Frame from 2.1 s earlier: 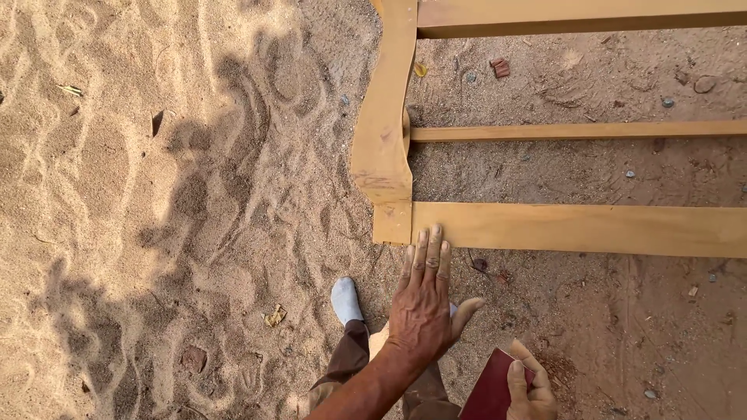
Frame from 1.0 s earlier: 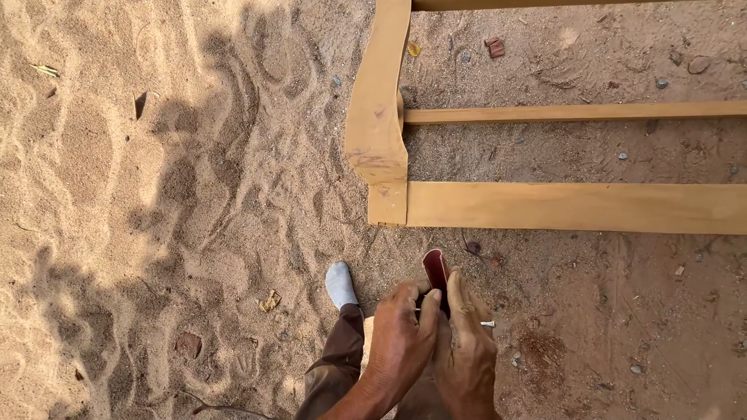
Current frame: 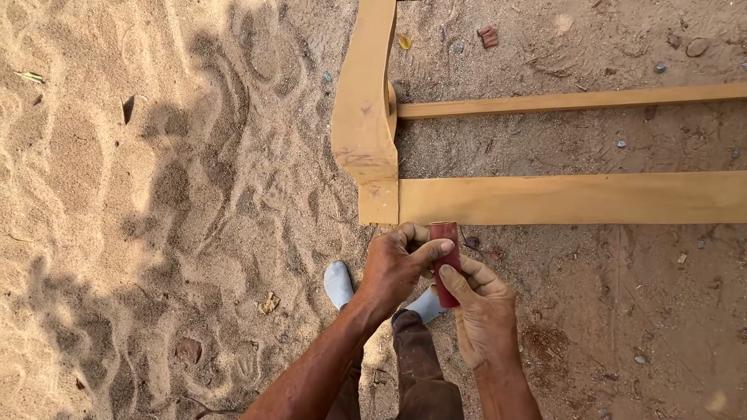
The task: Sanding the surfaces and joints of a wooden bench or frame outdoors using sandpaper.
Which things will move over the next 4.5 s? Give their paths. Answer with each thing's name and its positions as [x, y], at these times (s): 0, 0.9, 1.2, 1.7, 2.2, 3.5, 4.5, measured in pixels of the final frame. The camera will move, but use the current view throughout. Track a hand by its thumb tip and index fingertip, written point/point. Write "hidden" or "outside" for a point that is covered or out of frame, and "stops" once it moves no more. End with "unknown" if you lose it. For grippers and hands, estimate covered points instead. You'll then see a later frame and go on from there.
dark red folded sandpaper: [445, 262] [430, 265] [418, 216] [412, 202] [416, 175] [413, 188] [413, 206]
white cigarette: hidden hidden hidden hidden [471, 202] [465, 204] [464, 226]
left hand: [442, 243]/[440, 246] [420, 238]/[419, 237] [392, 86]/[381, 78] [422, 69]/[394, 34] [417, 62]/[392, 32] [407, 70]/[384, 41] [405, 75]/[384, 45]
right hand: [447, 273]/[447, 255] [425, 257]/[430, 241] [420, 217]/[427, 210] [404, 201]/[415, 202] [412, 190]/[421, 194] [408, 201]/[418, 204] [409, 213]/[418, 214]

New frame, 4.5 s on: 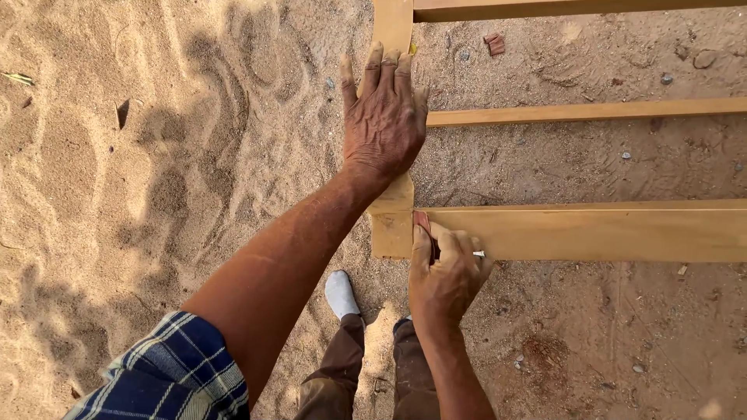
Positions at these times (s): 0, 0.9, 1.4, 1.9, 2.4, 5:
dark red folded sandpaper: [425, 230] [425, 227] [421, 242] [422, 209] [425, 244] hidden
white cigarette: [479, 253] [477, 251] [474, 268] [471, 230] [474, 272] hidden
left hand: [420, 95]/[397, 61] [426, 91]/[399, 53] [422, 89]/[397, 52] [421, 90]/[397, 53] [420, 93]/[396, 58] [483, 278]/[486, 195]

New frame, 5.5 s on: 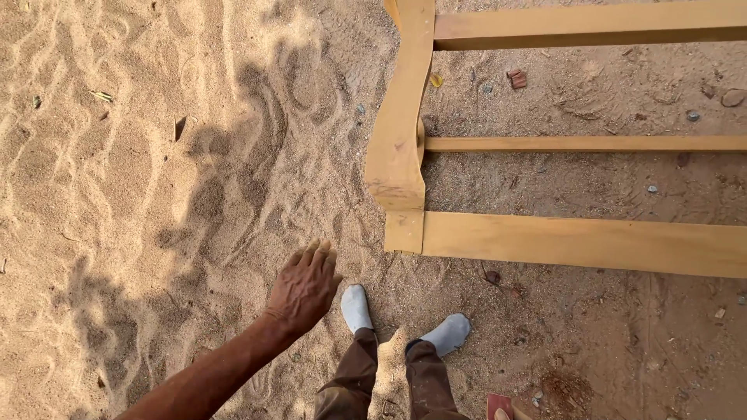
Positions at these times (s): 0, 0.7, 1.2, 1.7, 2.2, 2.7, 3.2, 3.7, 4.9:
dark red folded sandpaper: hidden [539, 393] [519, 387] [511, 377] [447, 262] [442, 229] [445, 247] [458, 263] [419, 263]
white cigarette: hidden hidden hidden hidden hidden [492, 257] [499, 266] hidden [462, 293]
left hand: [355, 279]/[344, 242] [370, 292]/[355, 248] [446, 304]/[428, 251] [445, 302]/[430, 247] [399, 221]/[386, 186] [424, 135]/[392, 108] [419, 128]/[391, 104] [421, 132]/[391, 104] [423, 135]/[394, 106]

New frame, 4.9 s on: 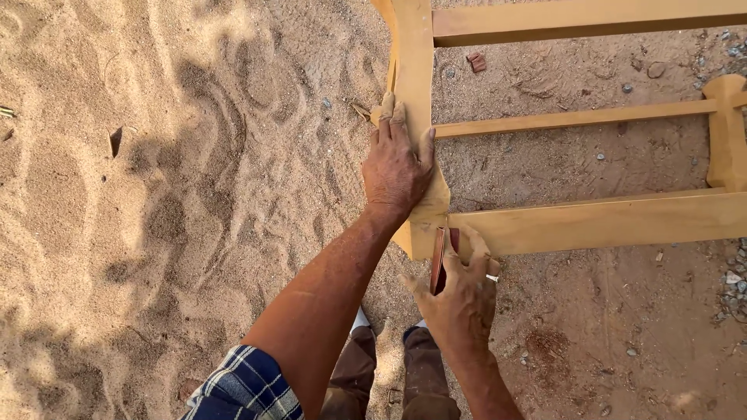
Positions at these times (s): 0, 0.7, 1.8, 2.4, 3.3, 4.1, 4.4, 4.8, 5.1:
dark red folded sandpaper: [444, 257] [428, 250] [425, 268] [429, 244] [429, 241] [431, 245] [432, 239] [433, 260] [436, 259]
white cigarette: [491, 278] [474, 283] [478, 291] [479, 269] [481, 262] [483, 266] [485, 258] [487, 281] [490, 281]
right hand: [408, 278]/[447, 239] [430, 278]/[437, 237] [440, 280]/[438, 243] [439, 273]/[443, 247] [444, 272]/[443, 247] [447, 274]/[447, 249] [449, 267]/[447, 243] [449, 271]/[446, 254] [452, 273]/[449, 249]

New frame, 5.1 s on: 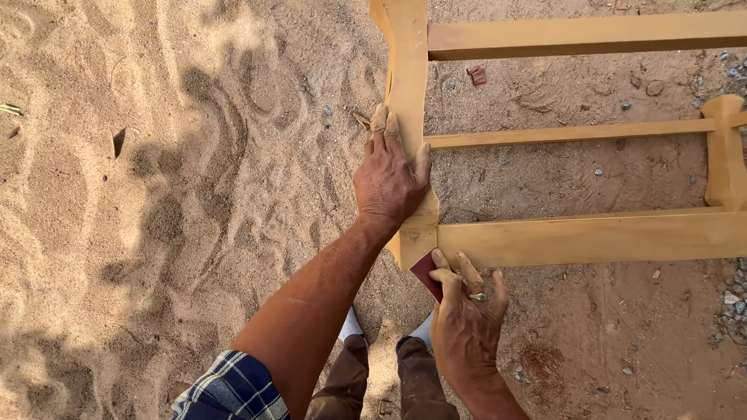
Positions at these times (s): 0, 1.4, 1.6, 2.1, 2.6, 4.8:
dark red folded sandpaper: [426, 273] [421, 269] [424, 246] [425, 269] [423, 268] hidden
white cigarette: [477, 296] [470, 291] [476, 264] [478, 288] [479, 283] hidden
left hand: [425, 147]/[387, 115] [414, 137]/[381, 112] [415, 137]/[381, 111] [406, 135]/[379, 113] [397, 132]/[377, 111] [606, 333]/[572, 308]

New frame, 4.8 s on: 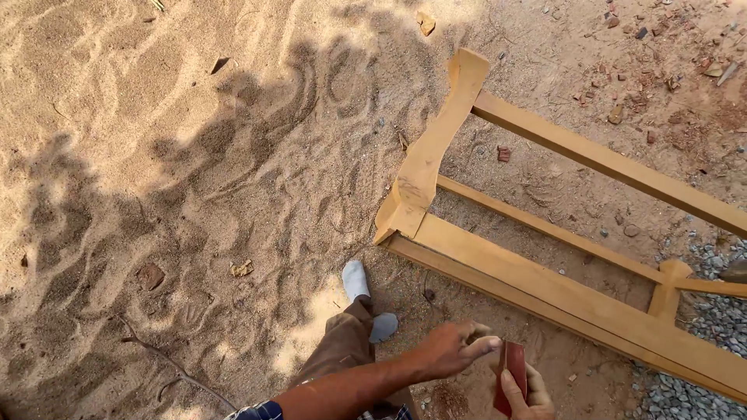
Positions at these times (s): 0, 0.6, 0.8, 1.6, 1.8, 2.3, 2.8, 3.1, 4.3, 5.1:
dark red folded sandpaper: hidden [458, 302] [444, 292] [423, 253] [419, 243] [404, 223] [410, 230] [402, 227] [388, 225] [404, 229]
white cigarette: hidden hidden hidden hidden [465, 236] [452, 233] [467, 238] [454, 239] [436, 231] [455, 233]
left hand: [495, 341]/[482, 325] [445, 305]/[446, 292] [433, 286]/[433, 280] [406, 249]/[404, 246] [402, 241]/[400, 239] [382, 160]/[376, 162] [462, 153]/[422, 139] [459, 152]/[419, 139] [451, 151]/[412, 134] [448, 153]/[410, 137]

